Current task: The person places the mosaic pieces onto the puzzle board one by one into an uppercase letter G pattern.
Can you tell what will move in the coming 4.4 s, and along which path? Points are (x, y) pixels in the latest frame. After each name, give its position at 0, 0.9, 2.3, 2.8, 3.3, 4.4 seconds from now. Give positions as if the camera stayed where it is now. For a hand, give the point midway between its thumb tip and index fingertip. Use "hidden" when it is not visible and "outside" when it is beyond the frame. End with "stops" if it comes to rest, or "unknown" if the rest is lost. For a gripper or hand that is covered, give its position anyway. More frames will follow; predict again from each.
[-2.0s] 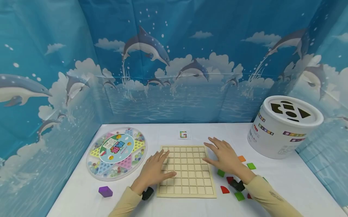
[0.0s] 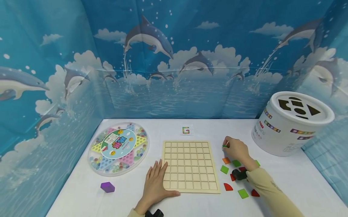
dark green quarter-circle tile: (225, 146) (181, 147) (174, 150) stops
right hand: (229, 147) (187, 148) (179, 149) (180, 150) (180, 150) (216, 146)

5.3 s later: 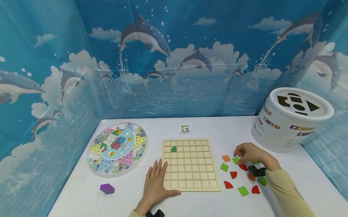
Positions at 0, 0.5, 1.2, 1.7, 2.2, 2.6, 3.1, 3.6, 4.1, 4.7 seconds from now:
light green square tile: (236, 160) (235, 159) (224, 149) (195, 146) (180, 148) stops
right hand: (241, 161) (240, 160) (228, 150) (201, 146) (186, 146) (186, 147) (187, 148) (189, 148) (213, 149) (229, 158)

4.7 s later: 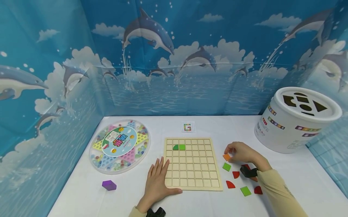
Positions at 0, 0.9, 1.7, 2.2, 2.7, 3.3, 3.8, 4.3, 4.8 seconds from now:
orange square tile: (227, 157) (228, 157) (213, 148) (195, 147) (189, 147) stops
right hand: (232, 158) (233, 158) (217, 149) (200, 148) (195, 147) (194, 146) (195, 147) stops

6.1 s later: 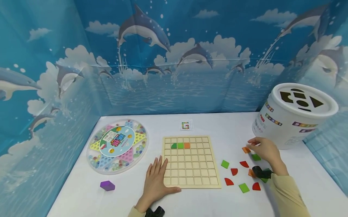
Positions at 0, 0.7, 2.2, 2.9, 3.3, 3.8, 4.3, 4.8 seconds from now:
dark green quarter-circle tile: (268, 171) (268, 171) (266, 171) (263, 167) (265, 165) (266, 164) (265, 163) (262, 159)
right hand: (253, 146) (269, 157) (276, 173) (270, 168) (270, 168) (271, 167) (270, 166) (267, 161)

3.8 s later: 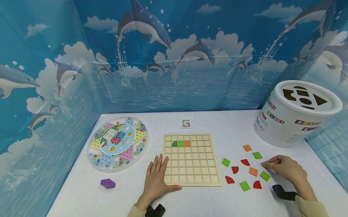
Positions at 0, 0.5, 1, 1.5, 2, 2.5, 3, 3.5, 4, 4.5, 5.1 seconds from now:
dark green quarter-circle tile: (267, 163) (267, 162) (264, 157) (224, 148) (199, 141) (193, 144) stops
right hand: (273, 166) (271, 165) (268, 160) (230, 148) (204, 141) (198, 142) (198, 143) (199, 143) (199, 144) (214, 147) (234, 157)

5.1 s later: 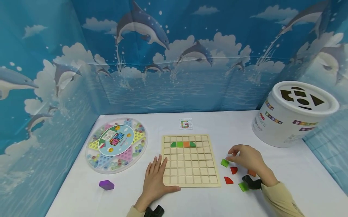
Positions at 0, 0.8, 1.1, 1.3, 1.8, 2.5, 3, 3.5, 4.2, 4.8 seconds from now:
light green square tile: (225, 163) (225, 160) (224, 159) (220, 154) (195, 153) (175, 151) stops
right hand: (233, 158) (229, 161) (229, 159) (224, 155) (201, 153) (182, 150) (179, 149) (179, 148) (180, 149) (195, 147)

